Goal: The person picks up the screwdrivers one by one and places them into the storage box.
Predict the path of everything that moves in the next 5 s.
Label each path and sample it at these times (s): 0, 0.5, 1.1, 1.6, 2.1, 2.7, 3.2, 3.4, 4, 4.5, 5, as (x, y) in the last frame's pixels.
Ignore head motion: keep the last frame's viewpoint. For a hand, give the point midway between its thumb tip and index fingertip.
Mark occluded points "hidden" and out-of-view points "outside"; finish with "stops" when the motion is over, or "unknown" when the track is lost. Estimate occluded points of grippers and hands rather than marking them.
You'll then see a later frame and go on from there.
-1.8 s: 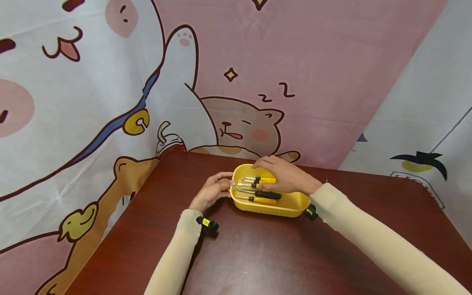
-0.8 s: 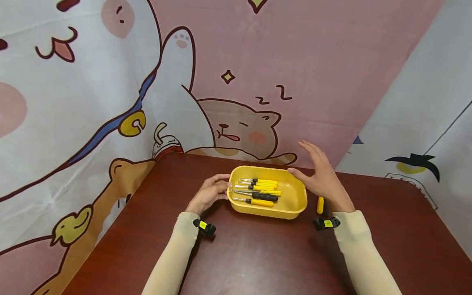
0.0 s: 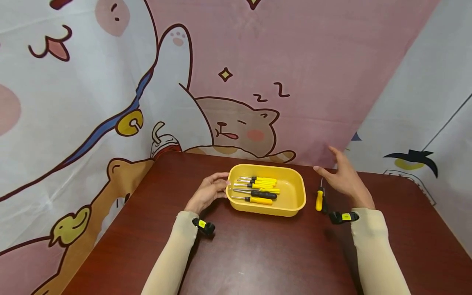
small black screwdriver: (324, 203) (324, 203) (324, 203) (325, 205) (324, 205) (328, 198) (327, 181) (328, 178) (325, 168) (313, 164) (295, 164)
right hand: (328, 156) (329, 169) (327, 188) (327, 200) (327, 202) (332, 197) (331, 178) (331, 174) (329, 165) (318, 162) (300, 166)

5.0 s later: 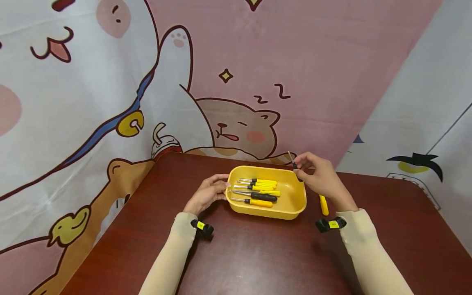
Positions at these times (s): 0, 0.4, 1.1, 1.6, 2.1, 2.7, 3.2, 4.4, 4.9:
small black screwdriver: (295, 166) (288, 167) (279, 174) (272, 181) (265, 187) (253, 196) (249, 200) hidden hidden
right hand: (301, 168) (294, 170) (287, 179) (281, 184) (275, 189) (265, 199) (261, 204) (258, 207) (254, 204)

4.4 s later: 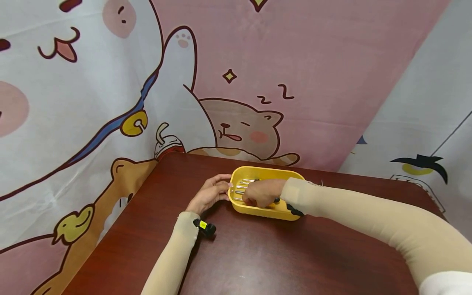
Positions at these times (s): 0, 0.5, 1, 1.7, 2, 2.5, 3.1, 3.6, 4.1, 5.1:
yellow-handled screwdriver with black collar: (322, 183) (322, 183) (322, 183) (322, 183) (322, 183) (322, 183) (322, 183) (322, 183) (322, 183) (331, 203)
right hand: (261, 208) (257, 204) (251, 198) (253, 186) (258, 179) (280, 167) (315, 160) (329, 162) (329, 176) (329, 199)

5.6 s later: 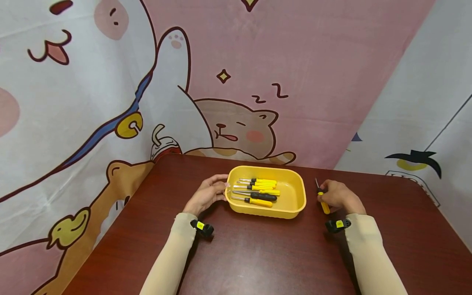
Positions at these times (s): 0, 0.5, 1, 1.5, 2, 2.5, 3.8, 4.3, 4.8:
yellow-handled screwdriver with black collar: (322, 198) (322, 196) (322, 192) (325, 187) (323, 181) (320, 175) (296, 173) (285, 171) (272, 175)
right hand: (326, 196) (326, 194) (326, 189) (327, 184) (325, 177) (322, 171) (301, 171) (291, 170) (281, 176)

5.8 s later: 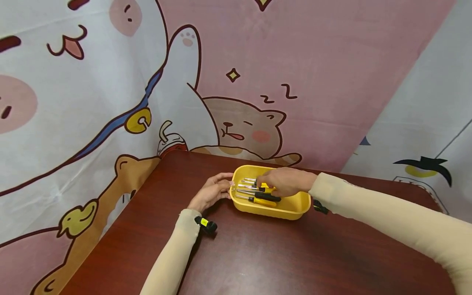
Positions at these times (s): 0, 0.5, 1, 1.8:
yellow-handled screwdriver with black collar: (265, 189) (259, 197) (256, 200) hidden
right hand: (270, 193) (264, 200) (263, 205) unknown

